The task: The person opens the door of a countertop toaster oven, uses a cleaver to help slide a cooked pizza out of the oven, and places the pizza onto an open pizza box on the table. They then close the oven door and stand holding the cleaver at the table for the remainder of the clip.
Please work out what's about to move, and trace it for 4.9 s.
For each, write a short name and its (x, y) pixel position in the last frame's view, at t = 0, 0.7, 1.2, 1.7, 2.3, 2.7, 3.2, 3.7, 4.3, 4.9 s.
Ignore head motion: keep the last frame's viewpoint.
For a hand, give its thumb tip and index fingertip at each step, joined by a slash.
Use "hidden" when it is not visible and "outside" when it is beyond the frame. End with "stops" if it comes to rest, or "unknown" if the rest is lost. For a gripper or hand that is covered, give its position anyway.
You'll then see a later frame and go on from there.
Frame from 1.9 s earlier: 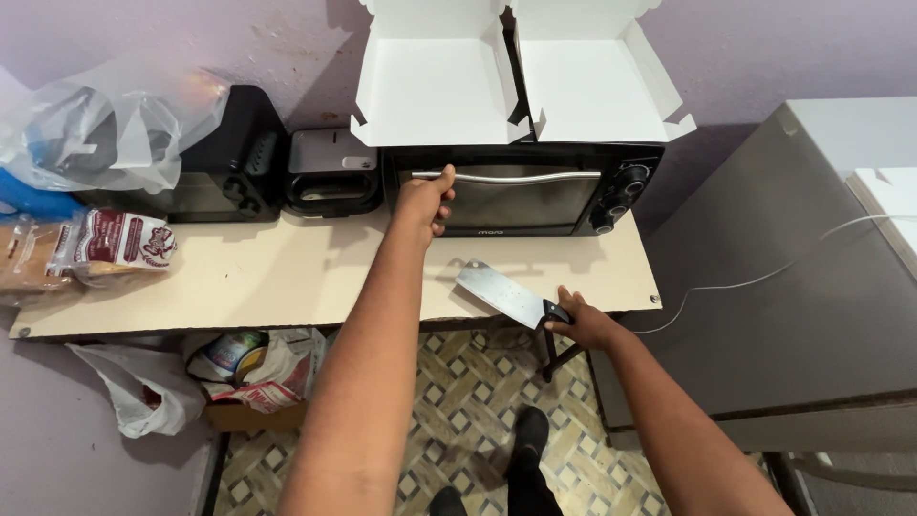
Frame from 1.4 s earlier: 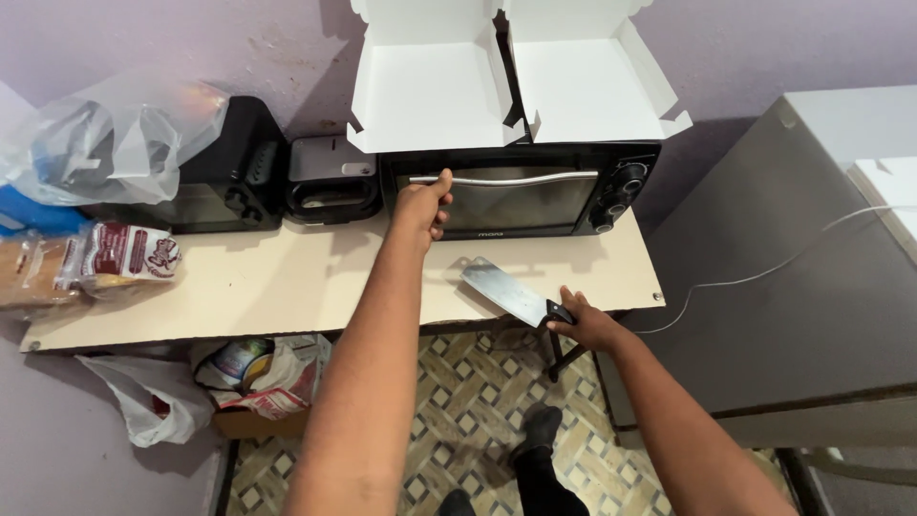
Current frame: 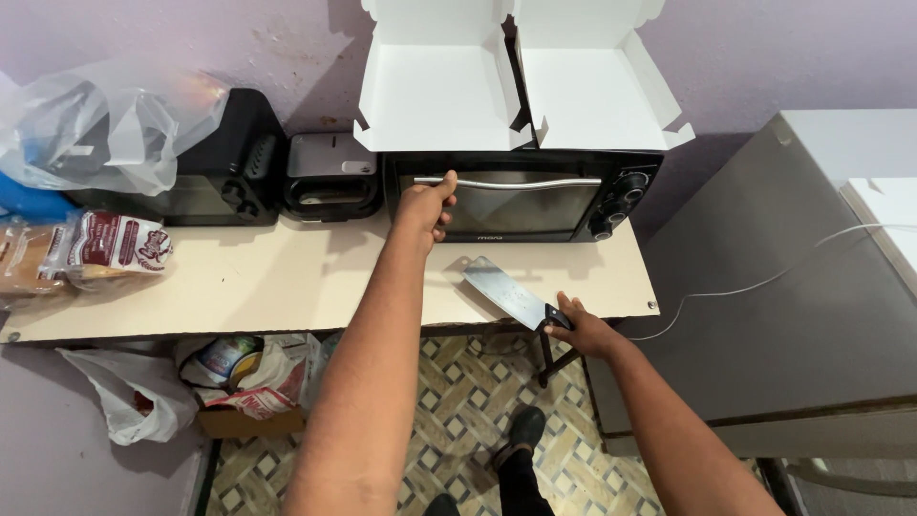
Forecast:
steel cleaver with black handle: (514, 300) (513, 300) (513, 304) (590, 330) (623, 263) (568, 215) (533, 184) (545, 250) (569, 364) (556, 210)
glass toaster oven door with silver handle: (502, 209) (504, 208) (515, 206) (527, 201) (512, 219) (483, 269) (490, 276) stops
small browned cheese pizza: hidden hidden hidden hidden (496, 150) (496, 150) (497, 155) (504, 193) (477, 249) (477, 249)
left hand: (457, 172)/(450, 199) (456, 172)/(448, 200) (453, 173)/(447, 197) (453, 164)/(456, 188) (451, 258)/(459, 261) (452, 347)/(456, 341) (457, 357)/(465, 354) (457, 365)/(461, 362) stops
right hand: (545, 332)/(560, 293) (545, 333)/(560, 294) (547, 335)/(559, 295) (620, 368)/(629, 356) (678, 304)/(679, 287) (597, 248)/(614, 233) (543, 203)/(555, 191) (562, 268)/(575, 251) (602, 377)/(607, 356) (583, 232)/(595, 217)

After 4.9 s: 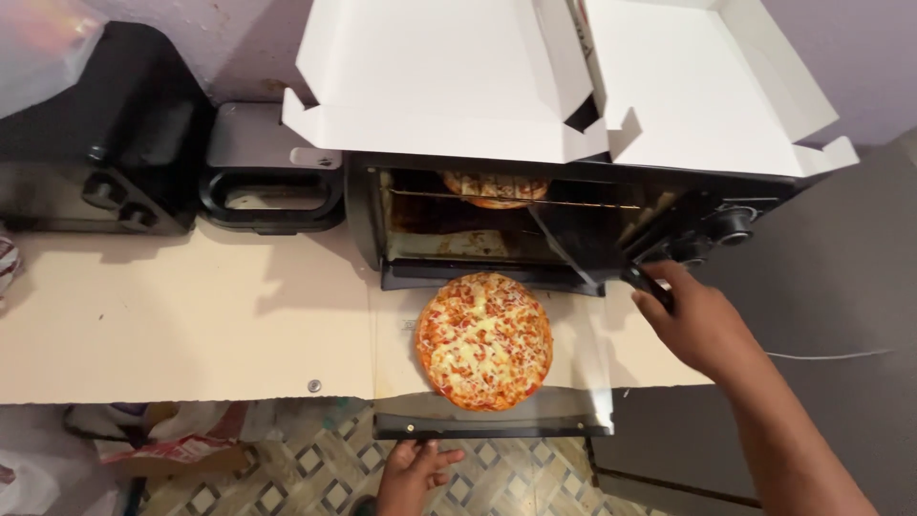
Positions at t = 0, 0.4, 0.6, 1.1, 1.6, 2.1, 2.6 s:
steel cleaver with black handle: (596, 255) (538, 227) (557, 278) (645, 430) (585, 234) (651, 454) (547, 395)
small browned cheese pizza: (484, 341) (484, 341) (484, 341) (484, 341) (484, 341) (484, 341) (510, 350)
small pale cheese pizza: (496, 188) (497, 193) (515, 217) (589, 321) (542, 190) hidden hidden
left hand: (434, 441)/(438, 430) (450, 501)/(459, 502) (459, 456)/(470, 452) (458, 388)/(464, 389) (421, 420)/(423, 412) (420, 387)/(419, 377) (393, 373)/(425, 374)
right hand: (637, 296)/(652, 270) (558, 253)/(575, 232) (583, 308)/(599, 285) (688, 475)/(705, 446) (614, 265)/(633, 241) (705, 501)/(714, 473) (577, 415)/(579, 380)

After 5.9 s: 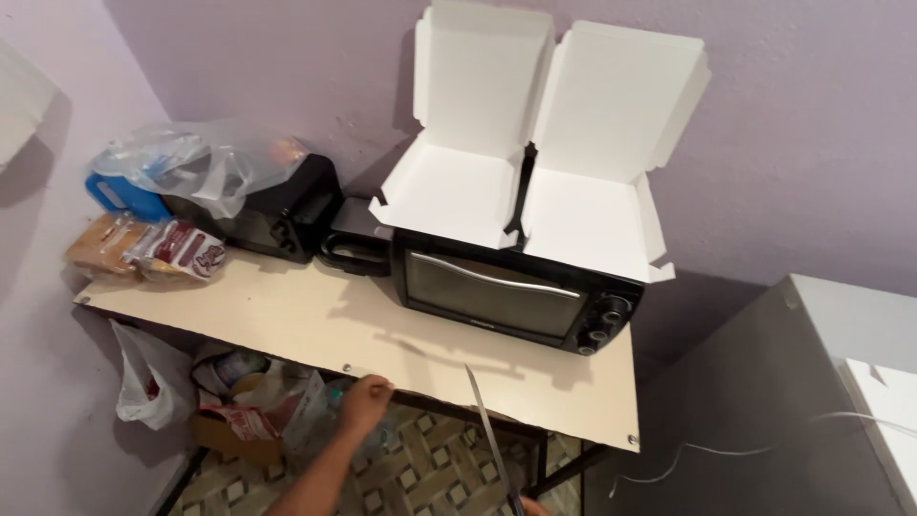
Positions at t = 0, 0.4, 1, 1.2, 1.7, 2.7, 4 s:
steel cleaver with black handle: hidden (415, 406) (368, 250) (357, 249) stops
left hand: (395, 388)/(389, 386) (348, 378)/(330, 337) (348, 406)/(341, 350) (347, 385)/(352, 358) (336, 391)/(344, 359) (350, 396)/(357, 370) (341, 400)/(353, 369)

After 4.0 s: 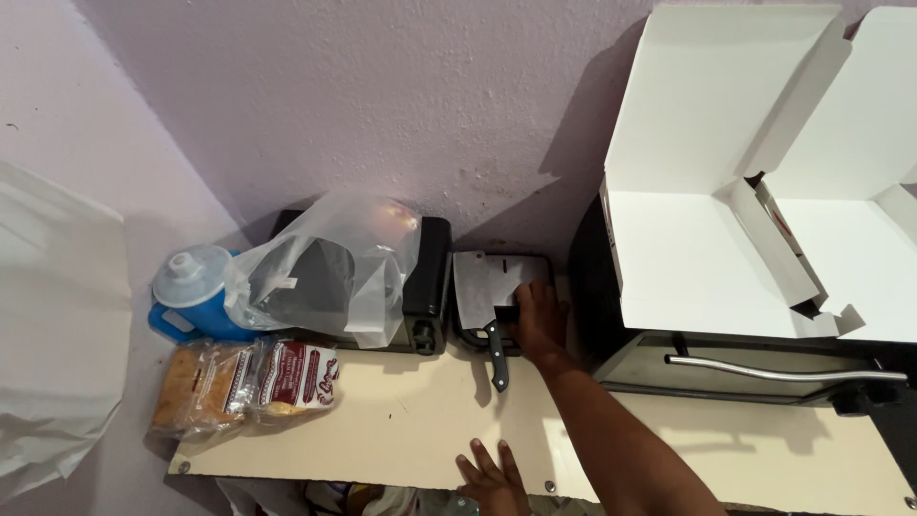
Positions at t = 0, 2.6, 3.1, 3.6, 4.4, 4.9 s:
left hand: (499, 486)/(500, 445) (676, 510)/(644, 456) outside/(652, 461) outside/(649, 457) outside/(656, 467) (649, 497)/(585, 445)

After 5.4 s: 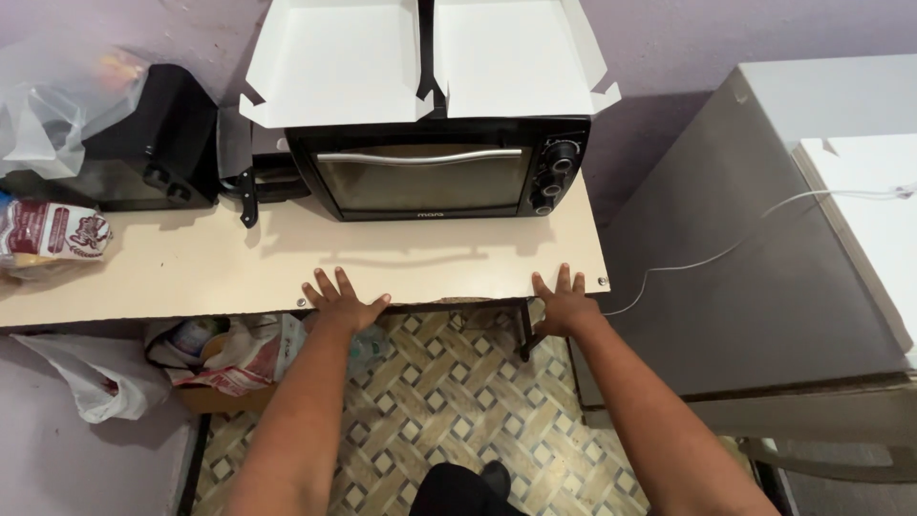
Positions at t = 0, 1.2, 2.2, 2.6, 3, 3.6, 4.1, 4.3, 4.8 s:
left hand: (390, 298)/(341, 270) (374, 307)/(341, 267) stops
right hand: (537, 335)/(535, 274) (536, 343)/(535, 274) (495, 254)/(518, 214) (494, 286)/(519, 249) (486, 286)/(506, 247) (565, 274)/(604, 250) (548, 302)/(557, 271) (592, 288)/(614, 268) (616, 277)/(613, 273)

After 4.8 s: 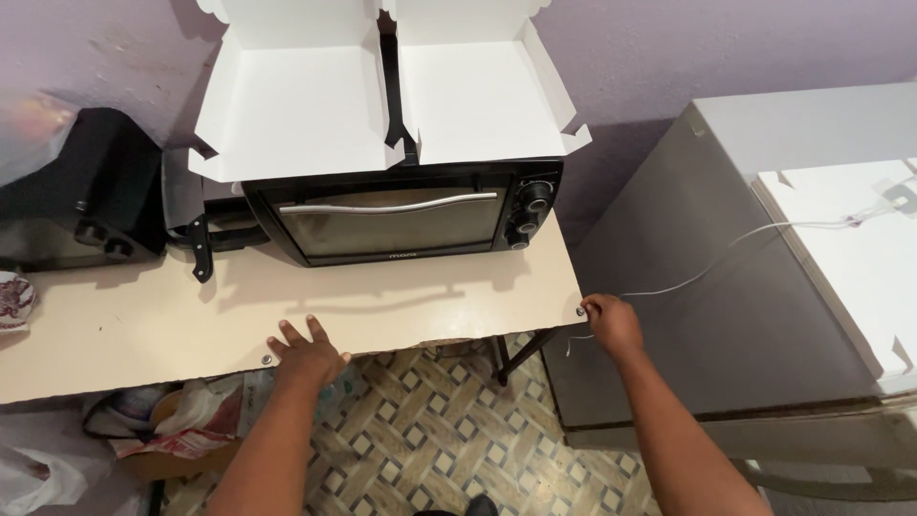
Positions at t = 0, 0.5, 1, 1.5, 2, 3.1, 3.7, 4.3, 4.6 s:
right hand: (589, 304)/(585, 301) (592, 310)/(587, 307) (609, 304)/(599, 302) (608, 294)/(604, 310) (599, 311)/(605, 318) (585, 312)/(588, 311) (599, 308)/(587, 301) (581, 313)/(577, 300) (546, 311)/(552, 300)

